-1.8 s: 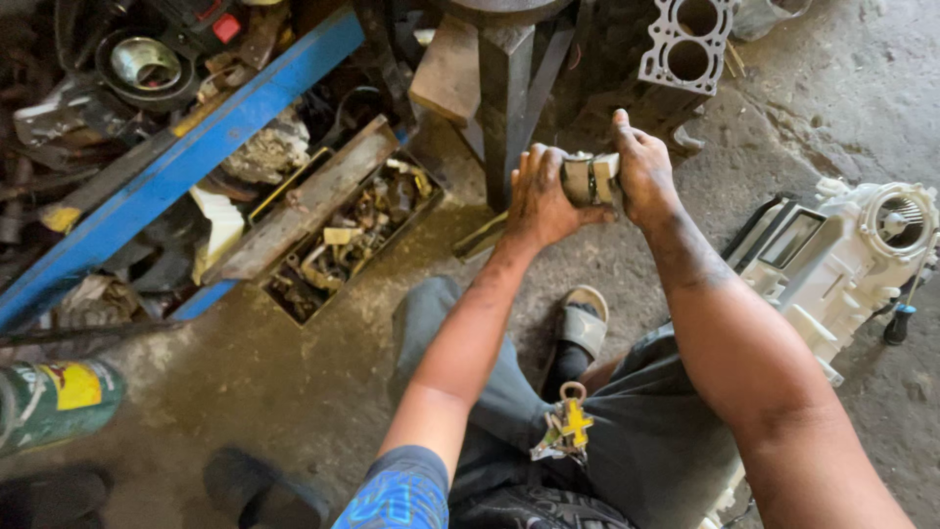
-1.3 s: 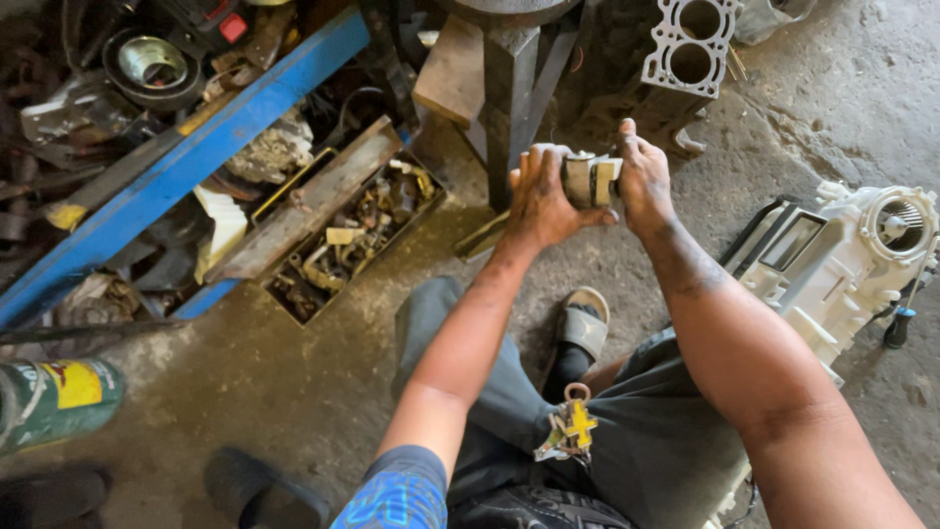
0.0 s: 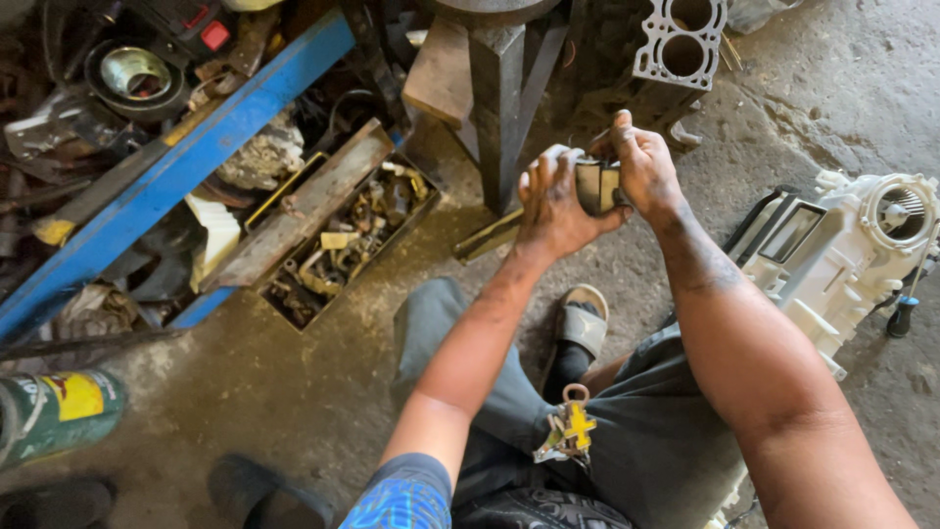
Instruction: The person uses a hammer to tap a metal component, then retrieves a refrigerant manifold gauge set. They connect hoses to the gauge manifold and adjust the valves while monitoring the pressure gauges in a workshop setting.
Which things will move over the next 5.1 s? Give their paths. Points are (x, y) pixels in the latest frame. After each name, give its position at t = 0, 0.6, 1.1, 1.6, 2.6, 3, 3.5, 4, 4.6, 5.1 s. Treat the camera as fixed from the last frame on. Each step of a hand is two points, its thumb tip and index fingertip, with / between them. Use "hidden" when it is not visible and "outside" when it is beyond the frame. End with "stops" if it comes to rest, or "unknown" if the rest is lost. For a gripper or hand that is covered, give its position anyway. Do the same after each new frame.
grey evaporator core with metal valve block: (595, 187) (577, 209) (577, 239) (566, 282) outside outside outside outside outside outside
left hand: (626, 216)/(576, 147) (603, 235)/(566, 186) (598, 265)/(566, 217) (558, 325)/(553, 255) outside outside outside outside outside outside
right hand: (621, 115)/(594, 153) (578, 151)/(574, 181) (573, 192)/(578, 212) (627, 220)/(608, 242) outside outside outside outside outside outside

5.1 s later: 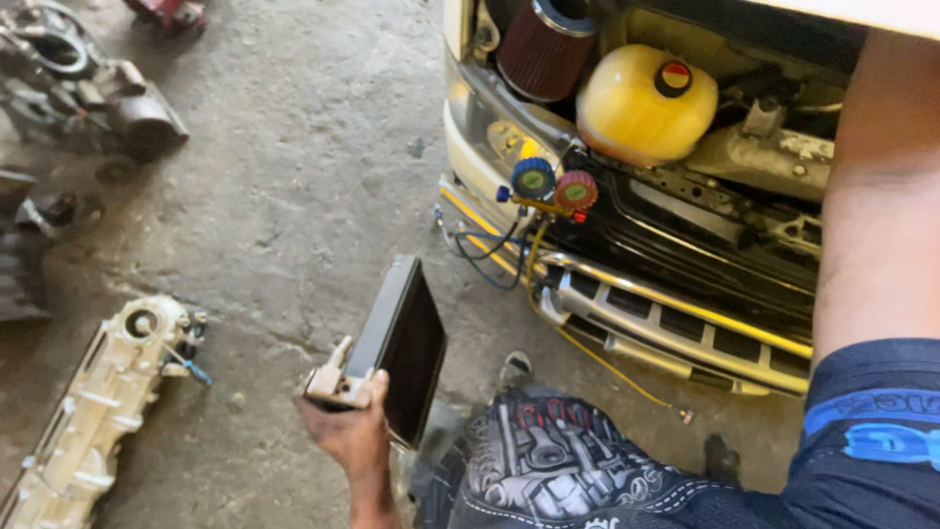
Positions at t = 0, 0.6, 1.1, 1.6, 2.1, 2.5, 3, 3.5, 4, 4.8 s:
grey evaporator core with metal valve block: (394, 350) (370, 335) (295, 391) (280, 395) (249, 414) (263, 410) (259, 409) (267, 407) (248, 414) (247, 408)
left hand: (380, 373)/(329, 379) (367, 357)/(321, 345) (291, 405)/(261, 400) (279, 416)/(246, 411) (269, 414)/(233, 416) (272, 412)/(240, 406) (274, 412)/(236, 407) (283, 407)/(242, 403) (260, 418)/(230, 415) (251, 414)/(220, 414)
right hand: (803, 42)/(819, 33) (595, 199)/(599, 187) (318, 433)/(309, 423) (297, 408)/(303, 406) (262, 425)/(255, 419) (270, 405)/(277, 402) (265, 418)/(268, 411) (267, 417)/(272, 406) (252, 419)/(257, 408) (255, 406)/(265, 393)

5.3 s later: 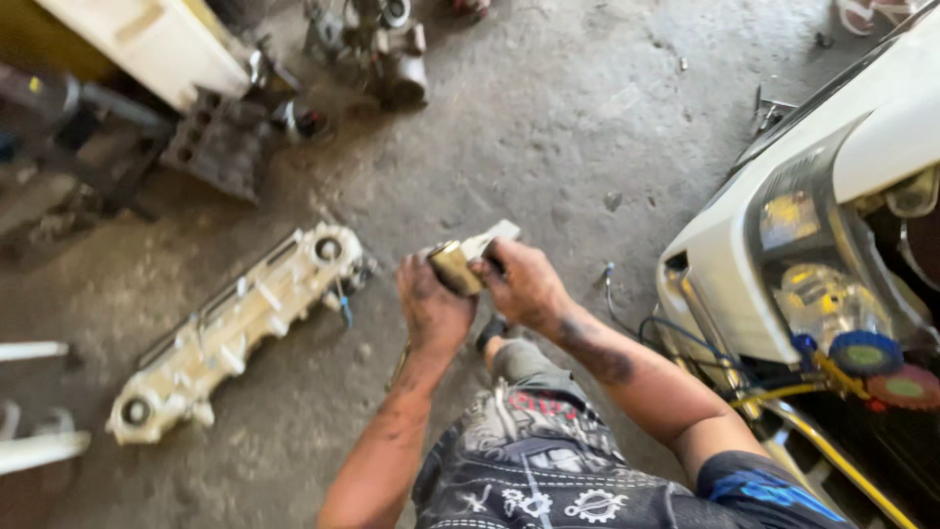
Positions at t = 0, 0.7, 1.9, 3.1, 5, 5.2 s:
grey evaporator core with metal valve block: (467, 260) outside outside outside outside outside
left hand: (470, 268)/(443, 254) (540, 4)/outside outside outside outside outside
right hand: (478, 265)/(489, 257) (556, 15)/(562, 5) outside unknown

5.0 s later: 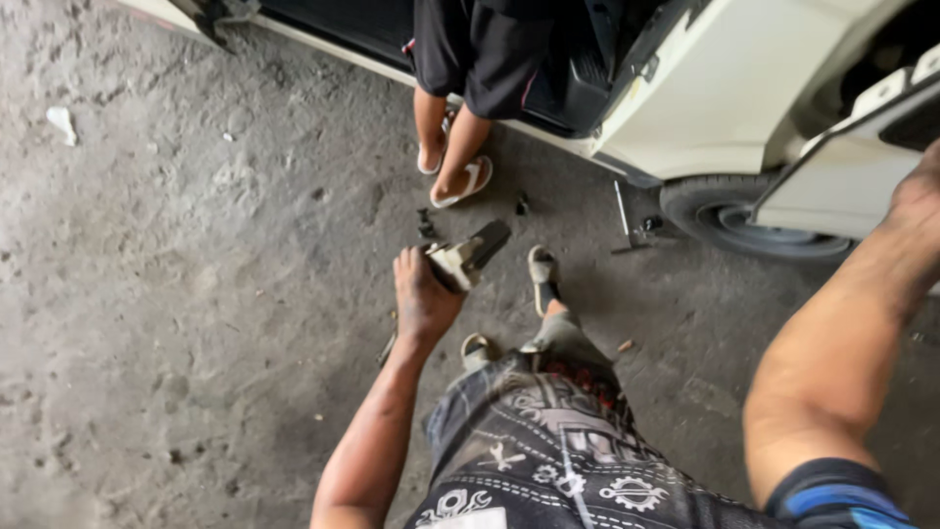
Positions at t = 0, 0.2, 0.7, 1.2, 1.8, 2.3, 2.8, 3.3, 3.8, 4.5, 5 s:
grey evaporator core with metal valve block: (467, 257) (460, 248) (430, 264) (427, 254) (423, 354) (423, 523) outside outside outside outside outside
long metal T-handle socket wrench: hidden hidden hidden (668, 60) (497, 214) outside outside outside outside outside outside
left hand: (451, 273)/(433, 260) (451, 265)/(424, 254) (436, 293)/(389, 291) (434, 281)/(392, 277) (434, 366)/(389, 391) (443, 505)/outside outside outside outside outside outside
right hand: outside (718, 189)/(716, 181) (632, 99)/(643, 97) (615, 100)/(628, 91) (595, 66)/(579, 122) outside/(398, 491) outside outside outside outside outside

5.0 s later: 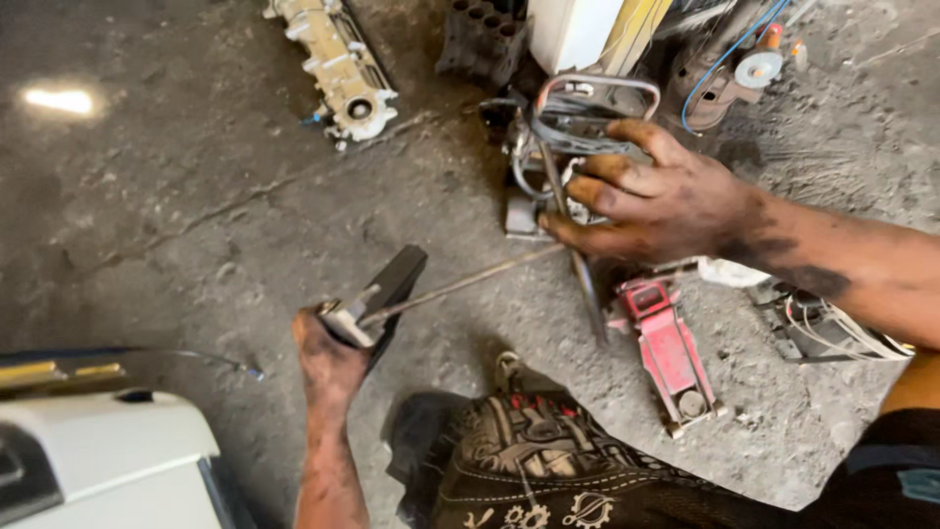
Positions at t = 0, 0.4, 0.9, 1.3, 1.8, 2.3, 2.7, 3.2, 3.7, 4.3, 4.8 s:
grey evaporator core with metal valve block: (379, 303) (341, 169) (359, 68) (337, 17) outside outside outside outside outside outside outside
long metal T-handle socket wrench: (485, 275) (405, 92) outside outside outside (539, 13) (487, 69) outside outside (437, 23) outside
left hand: (364, 318)/(336, 311) (344, 171)/(309, 158) (348, 67)/(335, 50) (318, 21)/(309, 1) outside outside outside outside outside outside outside
right hand: (590, 229)/(548, 216) (468, 41)/(474, 16) outside outside outside (565, 51)/(559, 66) (515, 94)/(508, 109) outside/(444, 5) outside/(469, 0) (466, 73)/(479, 63) (433, 32)/(453, 40)

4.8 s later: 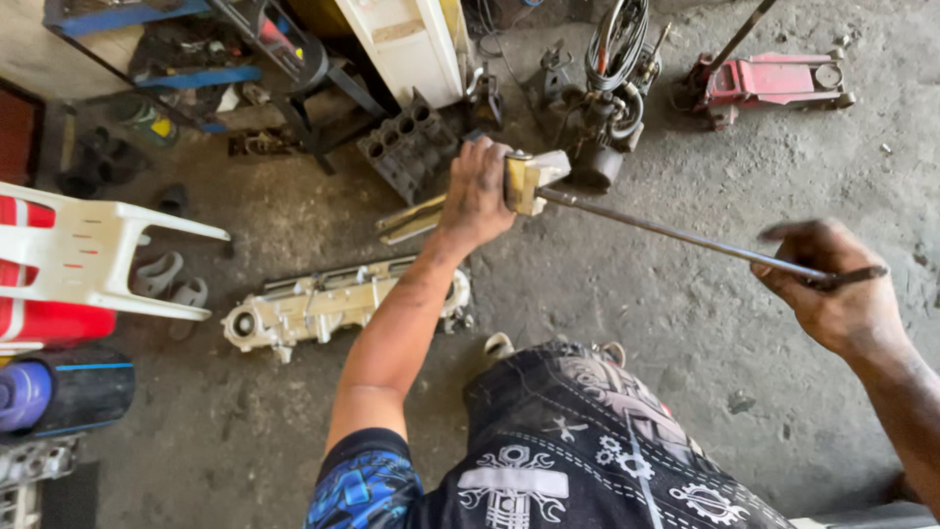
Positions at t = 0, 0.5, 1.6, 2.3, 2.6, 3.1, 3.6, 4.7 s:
grey evaporator core with metal valve block: (530, 178) (523, 181) (494, 195) (423, 257) (436, 242) (461, 203) (590, 232) (707, 288)
long metal T-handle socket wrench: (698, 241) (697, 243) (656, 244) (673, 346) (610, 299) (593, 265) (576, 234) (576, 234)
left hand: (519, 185)/(506, 151) (522, 184)/(504, 151) (491, 201)/(474, 175) (415, 264)/(375, 246) (423, 259)/(392, 247) (444, 224)/(415, 206) (557, 234)/(562, 185) (628, 128)/(625, 95)
right hand: (759, 273)/(768, 252) (804, 244)/(782, 249) (747, 225)/(722, 236) (682, 317)/(676, 329) (601, 280)/(608, 287) (594, 252)/(603, 262) (620, 253)/(640, 222) (715, 304)/(730, 289)

